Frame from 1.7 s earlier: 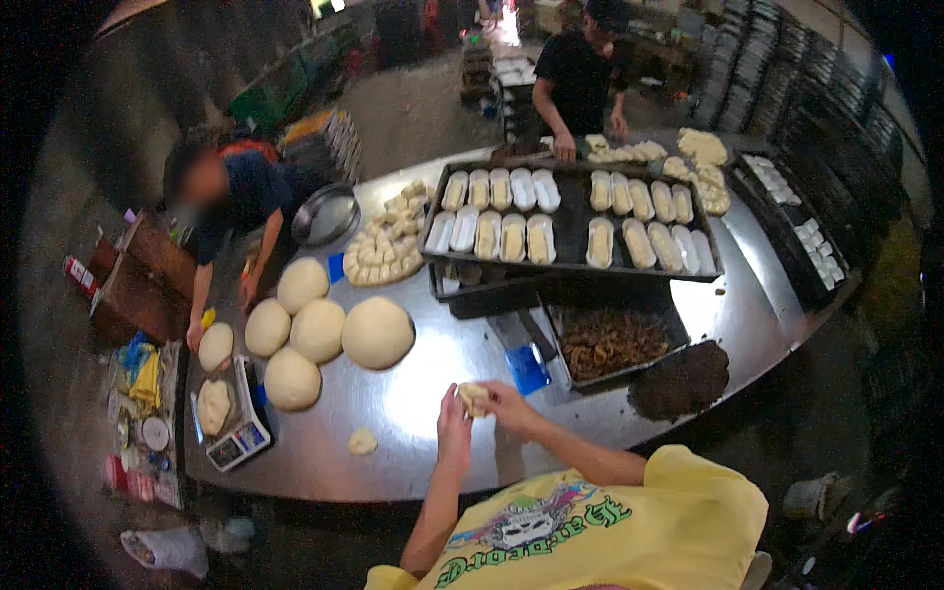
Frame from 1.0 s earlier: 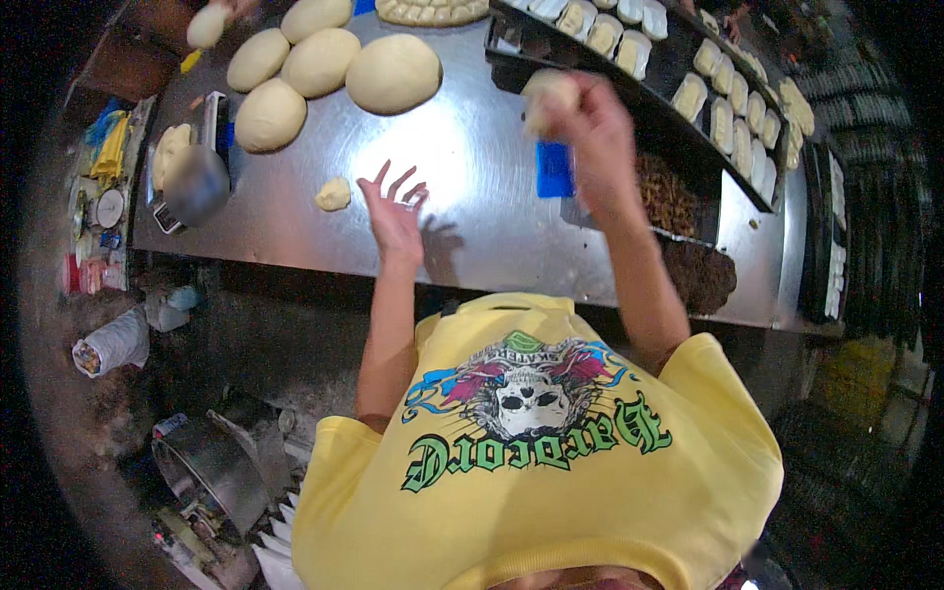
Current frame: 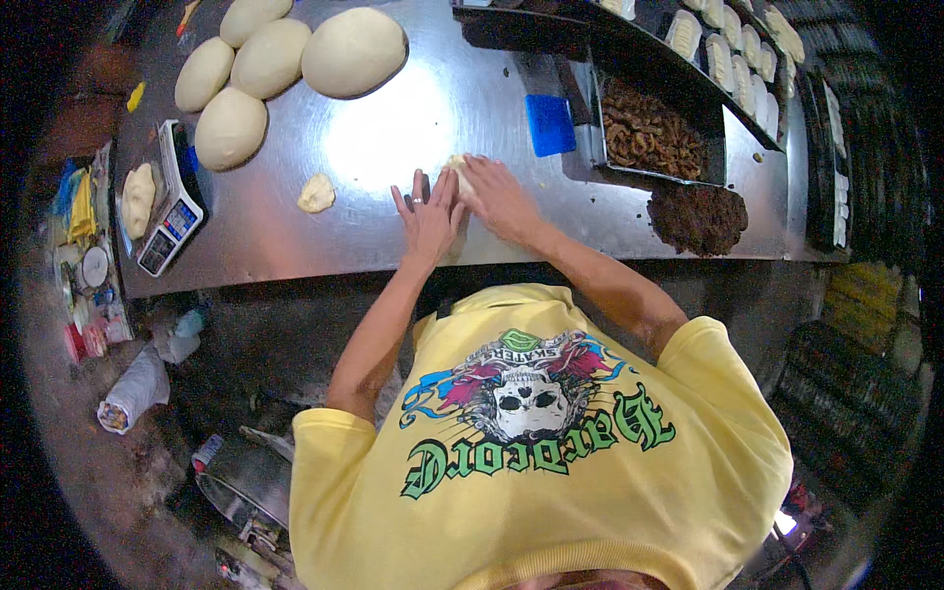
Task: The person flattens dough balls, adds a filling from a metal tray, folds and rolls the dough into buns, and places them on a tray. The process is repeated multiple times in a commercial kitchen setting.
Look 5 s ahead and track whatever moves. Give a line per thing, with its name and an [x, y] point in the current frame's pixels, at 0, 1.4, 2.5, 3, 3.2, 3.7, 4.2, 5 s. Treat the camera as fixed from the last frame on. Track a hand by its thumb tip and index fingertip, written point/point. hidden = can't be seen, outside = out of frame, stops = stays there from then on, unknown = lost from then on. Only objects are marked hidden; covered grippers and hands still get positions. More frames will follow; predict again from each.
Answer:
left hand: [458, 206]/[452, 174] [483, 208]/[458, 178] [454, 196]/[448, 178] [461, 195]/[456, 173] [463, 203]/[452, 172] [458, 193]/[446, 168] [461, 191]/[462, 175] [454, 207]/[456, 197]
right hand: [466, 198]/[462, 167] [678, 195]/[694, 190] [472, 189]/[457, 177] [479, 190]/[467, 170] [478, 202]/[467, 175] [575, 151]/[571, 148] [651, 132]/[658, 128] [633, 135]/[639, 125]

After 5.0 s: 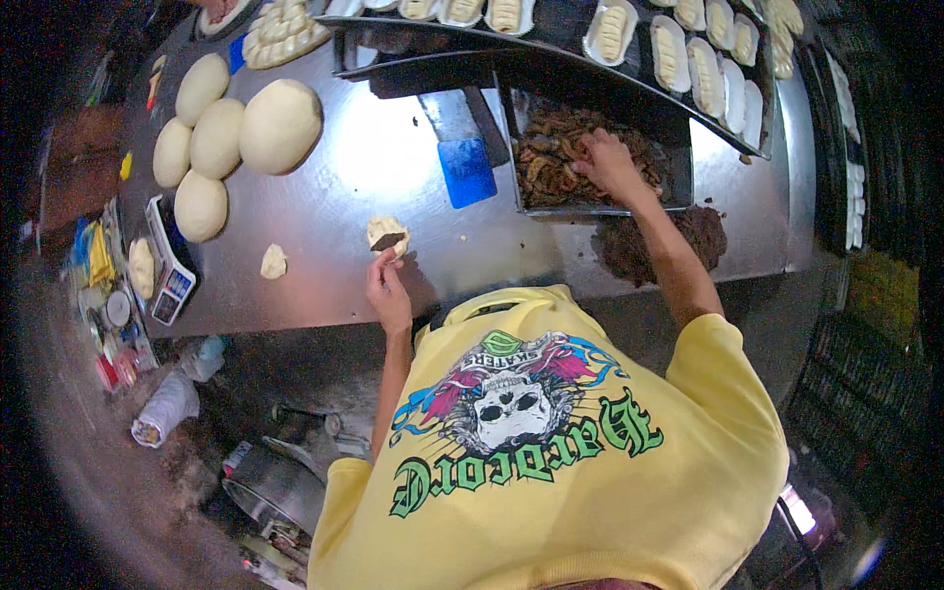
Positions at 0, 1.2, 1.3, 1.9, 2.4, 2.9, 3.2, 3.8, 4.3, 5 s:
small piece of pale dough: [388, 237] [395, 232] [395, 232] [397, 229] [400, 233] [401, 228] [403, 223] [392, 223] [401, 219] [403, 220]
left hand: [387, 267]/[390, 254] [376, 257]/[374, 241] [368, 251]/[364, 234] [398, 244]/[393, 229] [387, 221]/[367, 193] [387, 203]/[344, 177] [387, 198]/[348, 172] [398, 242]/[393, 230] [397, 230]/[391, 223] [402, 217]/[365, 177]
right hand: [573, 159]/[581, 145] [398, 223]/[400, 212] [401, 217]/[406, 209] [407, 239]/[401, 227] [410, 218]/[416, 199] [403, 201]/[420, 182] [414, 188]/[427, 173] [405, 249]/[395, 233] [405, 223]/[418, 209] [409, 215]/[422, 187]

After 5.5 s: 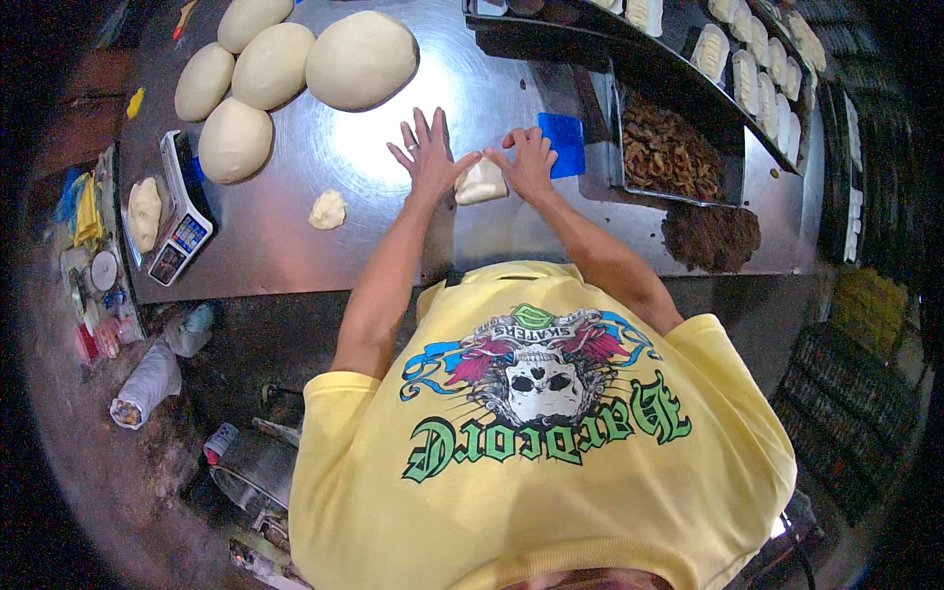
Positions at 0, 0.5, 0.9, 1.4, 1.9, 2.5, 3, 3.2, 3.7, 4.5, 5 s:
small piece of pale dough: [479, 180] [476, 181] [473, 180] [474, 181] [477, 178] [471, 176] [473, 175] [471, 175] [472, 169] [474, 150] [483, 148]
blue plastic dough scraper: [562, 145] [562, 145] [562, 145] [562, 145] [562, 145] [562, 145] [562, 145] [562, 145] [562, 145] [565, 142] [513, 143]
left hand: [476, 159]/[435, 113] [453, 167]/[417, 129] [446, 173]/[425, 143] [465, 177]/[448, 152] [469, 162]/[437, 116] [444, 159]/[430, 138] [463, 168]/[430, 135] [459, 161]/[415, 117] [461, 172]/[457, 160] [476, 137]/[459, 130] [471, 157]/[478, 134]
right hand: [488, 159]/[509, 144] [495, 168]/[513, 146] [501, 167]/[514, 150] [481, 170]/[497, 150] [482, 155]/[504, 139] [488, 162]/[494, 146] [479, 162]/[497, 145] [484, 162]/[502, 142] [486, 171]/[487, 158] [547, 162]/[593, 143] [515, 153]/[546, 118]

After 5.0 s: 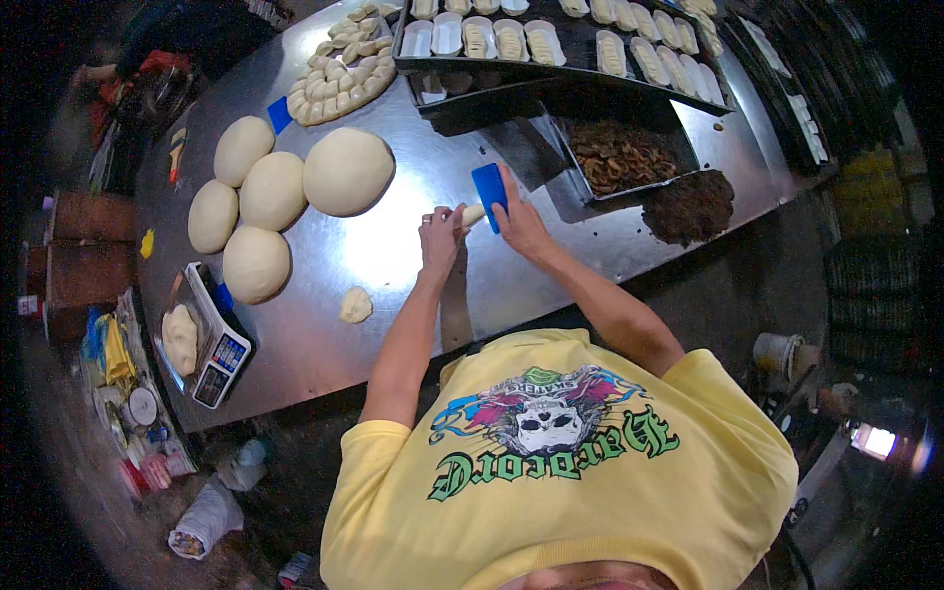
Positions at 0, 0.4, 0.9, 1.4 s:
blue plastic dough scraper: [491, 196] [471, 203] [435, 222] [470, 202]
left hand: [464, 229]/[463, 206] [454, 237]/[430, 201] [435, 241]/[423, 221] [426, 234]/[426, 225]
right hand: [497, 209]/[510, 169] [479, 214]/[486, 174] [452, 235]/[452, 193] [480, 212]/[489, 170]

